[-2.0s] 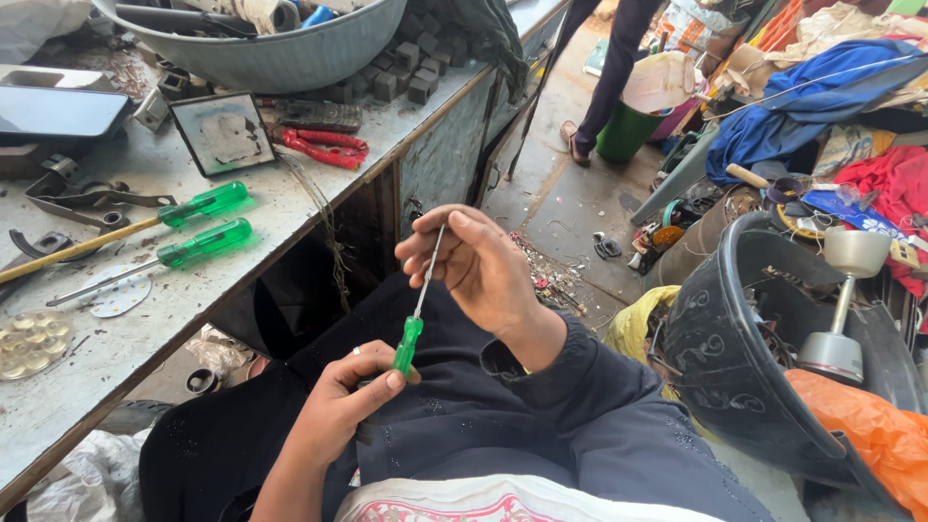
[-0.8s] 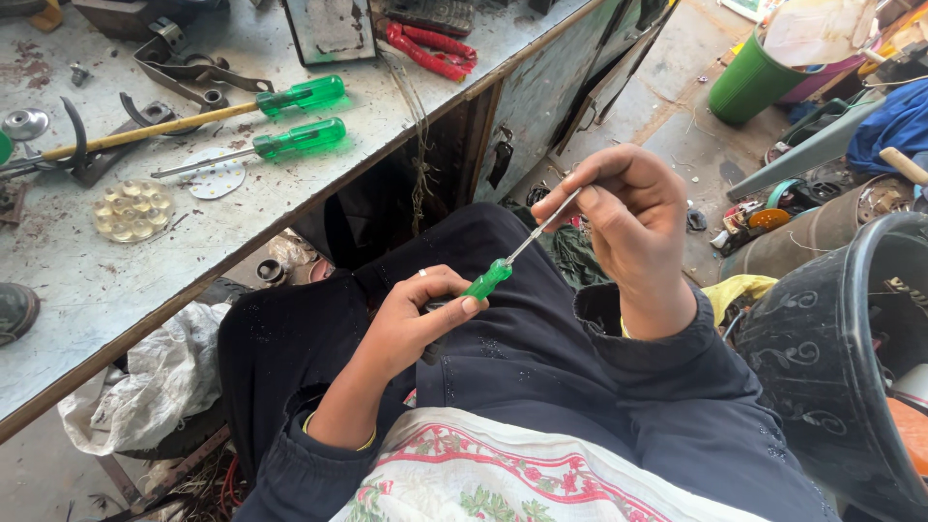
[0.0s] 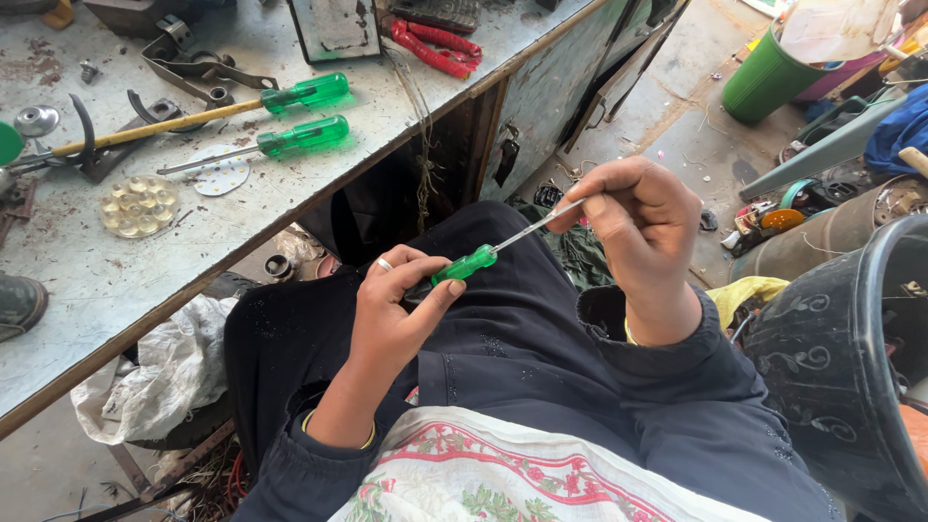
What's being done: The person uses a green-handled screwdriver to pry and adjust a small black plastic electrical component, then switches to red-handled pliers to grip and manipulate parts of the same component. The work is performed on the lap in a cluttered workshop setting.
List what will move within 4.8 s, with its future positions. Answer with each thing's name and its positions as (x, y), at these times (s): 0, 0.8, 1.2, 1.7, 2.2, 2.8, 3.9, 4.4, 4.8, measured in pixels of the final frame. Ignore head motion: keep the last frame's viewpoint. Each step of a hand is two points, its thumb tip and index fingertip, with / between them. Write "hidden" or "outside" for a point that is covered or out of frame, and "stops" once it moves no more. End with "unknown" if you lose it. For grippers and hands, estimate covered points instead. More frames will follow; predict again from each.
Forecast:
left hand: (462, 285)/(450, 267) (454, 283)/(439, 265) (453, 279)/(438, 265) (456, 282)/(435, 275) (457, 284)/(429, 286) (449, 273)/(421, 278) (470, 307)/(454, 282) (471, 311)/(455, 294) (465, 294)/(443, 279)
right hand: (599, 197)/(584, 192) (600, 199)/(585, 191) (598, 204)/(587, 193) (597, 203)/(584, 202) (593, 209)/(579, 201) (580, 215)/(569, 211) (573, 211)/(569, 201) (593, 196)/(577, 191) (593, 196)/(575, 191)

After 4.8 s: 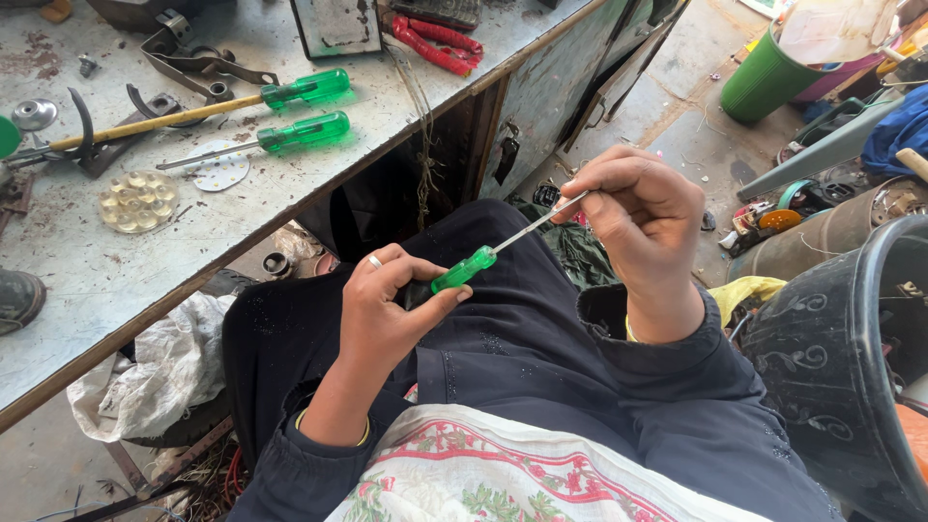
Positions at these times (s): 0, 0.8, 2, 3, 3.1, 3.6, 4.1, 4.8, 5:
small green-handled screwdriver: (502, 246) (490, 242) (381, 302) (373, 291) (376, 284) (405, 250) (396, 268) (390, 282) (391, 275)
round black plastic component: (413, 296) hidden (397, 307) (387, 322) (390, 322) (401, 308) stops
left hand: (465, 291)/(443, 277) (459, 294)/(437, 279) (367, 244)/(405, 252) (344, 268)/(397, 267) (344, 270)/(395, 270) (355, 268)/(409, 264) (363, 272)/(403, 259) (363, 271)/(414, 262) (363, 272)/(404, 258)
right hand: (594, 193)/(576, 189) (571, 193)/(550, 176) (403, 344)/(391, 302) (405, 317)/(382, 289) (408, 312)/(375, 276) (420, 281)/(397, 254) (411, 284)/(416, 270) (412, 293)/(406, 272) (415, 284)/(411, 264)

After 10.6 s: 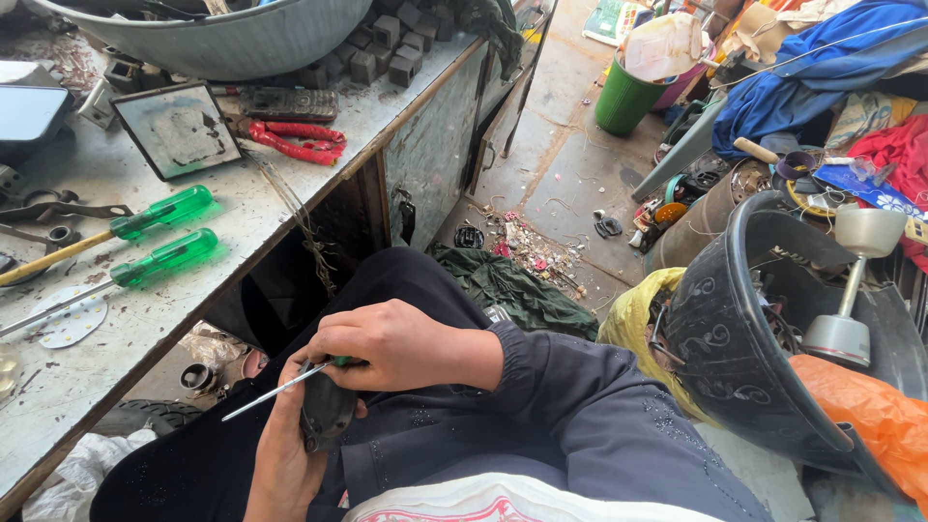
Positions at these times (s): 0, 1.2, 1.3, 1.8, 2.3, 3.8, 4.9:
small green-handled screwdriver: (299, 380) (298, 372) (298, 373) (299, 370) (299, 371) (300, 375) (339, 333)
round black plastic component: (328, 407) (326, 403) (326, 403) (325, 402) (327, 401) (326, 404) (277, 383)
left hand: (286, 374)/(330, 353) (282, 369)/(328, 345) (281, 369)/(328, 345) (282, 367)/(328, 344) (283, 366)/(330, 345) (284, 370)/(327, 345) (226, 372)/(257, 329)
right hand: (330, 374)/(314, 360) (326, 373)/(307, 358) (325, 373)/(307, 359) (324, 373)/(306, 357) (325, 371)/(308, 356) (326, 374)/(309, 359) (367, 358)/(321, 327)

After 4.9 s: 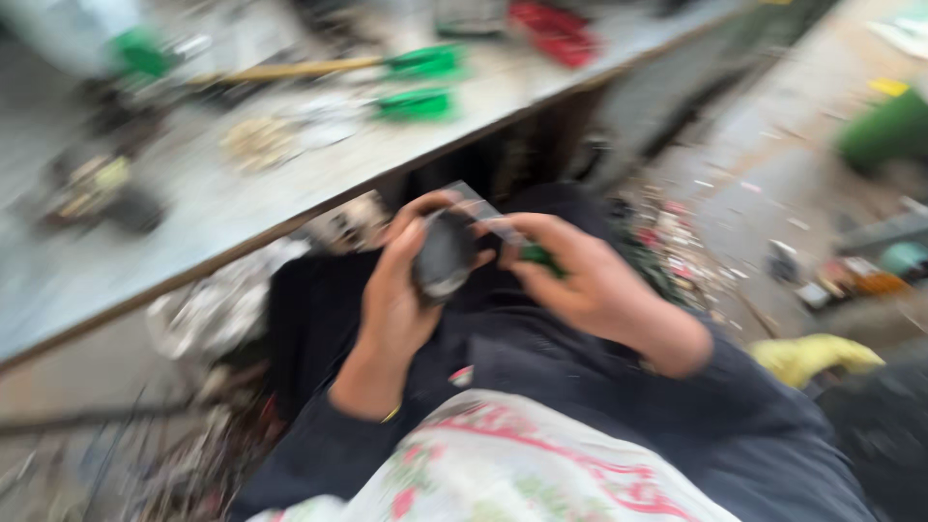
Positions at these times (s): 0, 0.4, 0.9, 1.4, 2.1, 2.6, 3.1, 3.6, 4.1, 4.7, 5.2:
small green-handled screwdriver: (510, 236) (505, 281) (508, 286) (515, 290) (516, 301) (499, 294) (504, 285) (495, 287) (508, 279) (484, 231) (351, 125)
round black plastic component: (444, 254) (417, 252) (425, 260) (417, 263) (425, 259) (424, 253) (430, 246) (430, 246) (435, 248) (311, 243) (329, 227)
left hand: (412, 224)/(445, 200) (370, 210)/(428, 196) (394, 220)/(441, 212) (377, 225)/(440, 218) (418, 246)/(451, 244) (415, 240)/(445, 240) (422, 232)/(451, 231) (418, 231)/(451, 234) (423, 232)/(455, 233) (249, 217)/(306, 193) (261, 201)/(309, 169)
right hand: (524, 271)/(499, 223) (535, 305)/(500, 260) (540, 304)/(502, 270) (551, 301)/(507, 279) (549, 306)/(508, 294) (519, 320)/(492, 278) (517, 304)/(497, 264) (519, 308)/(493, 268) (516, 296)/(499, 254) (508, 244)/(498, 213) (469, 31)/(451, 19)

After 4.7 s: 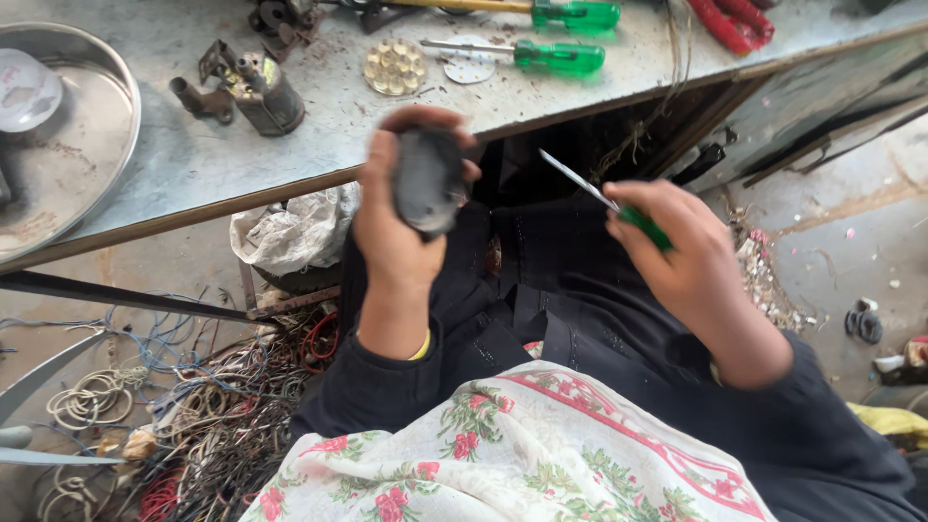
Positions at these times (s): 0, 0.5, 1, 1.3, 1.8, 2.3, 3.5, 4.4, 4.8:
small green-handled screwdriver: (609, 204) (491, 68) stops
round black plastic component: (428, 180) (437, 170) (467, 157) (463, 152) (466, 167) (482, 192) (503, 204) (530, 229) (530, 231)
red-handled pliers: (729, 20) (729, 20) (708, 3) outside (728, 17) (715, 44) (654, 260) (620, 297) (617, 295)
left hand: (379, 140)/(435, 128) (380, 130)/(432, 108) (402, 123)/(470, 100) (399, 116)/(467, 98) (421, 124)/(476, 106) (461, 153)/(499, 139) (487, 167)/(527, 153) (540, 193)/(572, 186) (543, 197)/(572, 188)
right hand: (614, 227)/(613, 192) outside outside outside (751, 11)/outside (721, 39)/(723, 15) (648, 294)/(603, 268) (640, 288)/(578, 301) (661, 314)/(586, 304)

